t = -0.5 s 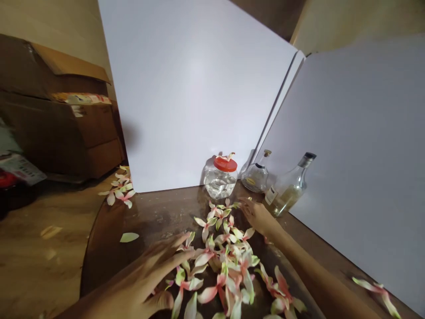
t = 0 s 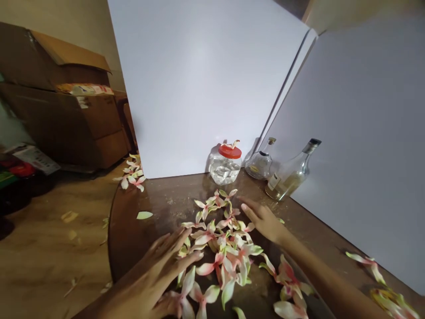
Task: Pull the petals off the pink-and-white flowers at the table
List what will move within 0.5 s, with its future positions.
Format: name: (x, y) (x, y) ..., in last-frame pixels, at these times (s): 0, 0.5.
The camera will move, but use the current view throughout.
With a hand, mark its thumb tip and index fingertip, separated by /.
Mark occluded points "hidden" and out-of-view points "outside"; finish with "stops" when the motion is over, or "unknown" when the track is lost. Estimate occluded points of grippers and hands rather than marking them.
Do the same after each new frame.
pile of pink-and-white flowers: (224, 246) (226, 259)
left hand: (180, 295)/(197, 250) (167, 296)/(183, 248)
right hand: (242, 206)/(235, 198) (286, 248)/(275, 216)

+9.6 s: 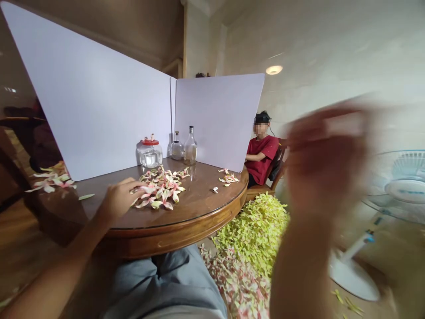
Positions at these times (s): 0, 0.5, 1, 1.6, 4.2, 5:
pink-and-white flower: hidden hidden hidden hidden (179, 194) (199, 183)
left hand: (145, 188)/(146, 187) (176, 191)/(181, 186) (178, 195)/(178, 194) (176, 196)/(179, 195) (172, 189)/(172, 190) (181, 194)/(181, 191)

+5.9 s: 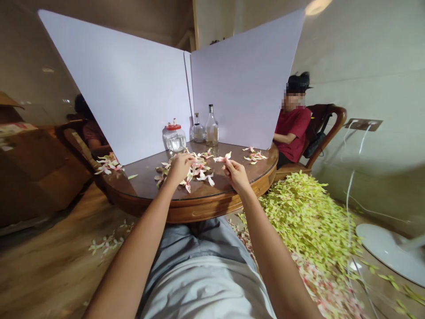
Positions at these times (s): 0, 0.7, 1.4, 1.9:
pink-and-white flower: (224, 159) (214, 168) (218, 172) (218, 175)
left hand: (193, 159)/(195, 160) (213, 167)/(216, 168) (219, 172)/(220, 174) (221, 172)/(223, 177)
right hand: (227, 158)/(222, 166) (215, 169)/(220, 178) (221, 174)/(221, 180) (223, 174)/(224, 182)

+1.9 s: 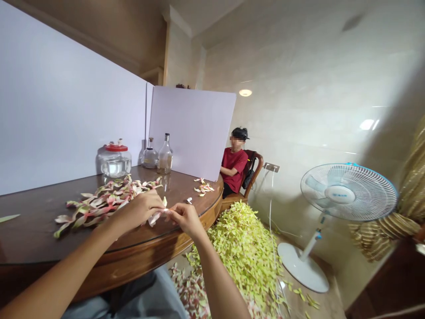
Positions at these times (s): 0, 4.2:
left hand: (164, 207)/(166, 213) (98, 191)/(101, 197)
right hand: (166, 211)/(167, 219) (153, 188)/(155, 200)

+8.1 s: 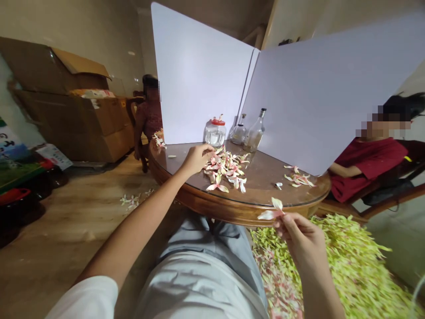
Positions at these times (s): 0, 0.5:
pink-and-white flower: (274, 212) (287, 169)
left hand: (214, 153)/(215, 155) (251, 155)/(253, 153)
right hand: (282, 217)/(277, 223) (280, 167)/(286, 165)

